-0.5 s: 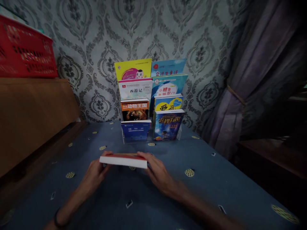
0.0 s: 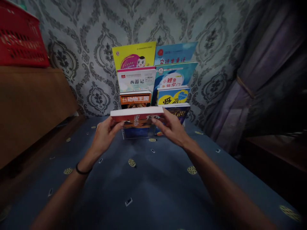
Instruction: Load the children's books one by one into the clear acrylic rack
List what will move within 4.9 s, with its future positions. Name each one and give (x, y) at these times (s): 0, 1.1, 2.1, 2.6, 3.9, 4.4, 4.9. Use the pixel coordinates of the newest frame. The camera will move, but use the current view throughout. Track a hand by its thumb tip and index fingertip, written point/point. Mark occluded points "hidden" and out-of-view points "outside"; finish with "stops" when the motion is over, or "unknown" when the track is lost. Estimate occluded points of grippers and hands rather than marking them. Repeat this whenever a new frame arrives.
left hand: (124, 122)/(123, 119) (126, 121)/(123, 120) (126, 122)/(125, 124) (125, 121)/(125, 121) (125, 121)/(125, 121) (124, 121)/(125, 117) (124, 121)/(122, 112)
right hand: (151, 119)/(147, 113) (149, 119)/(149, 120) (148, 122)/(147, 122) (150, 118)/(149, 120) (148, 119)/(148, 116) (148, 119)/(148, 115) (150, 116)/(152, 107)

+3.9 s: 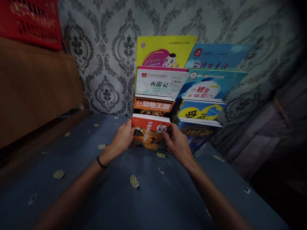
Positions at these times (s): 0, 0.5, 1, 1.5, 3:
left hand: (133, 127)/(134, 128) (133, 127)/(135, 123) (133, 128)/(132, 116) (130, 123)/(132, 113) outside
right hand: (163, 131)/(163, 127) (163, 131)/(163, 126) (167, 129)/(170, 117) (166, 131)/(164, 135) (117, 180)/(117, 182)

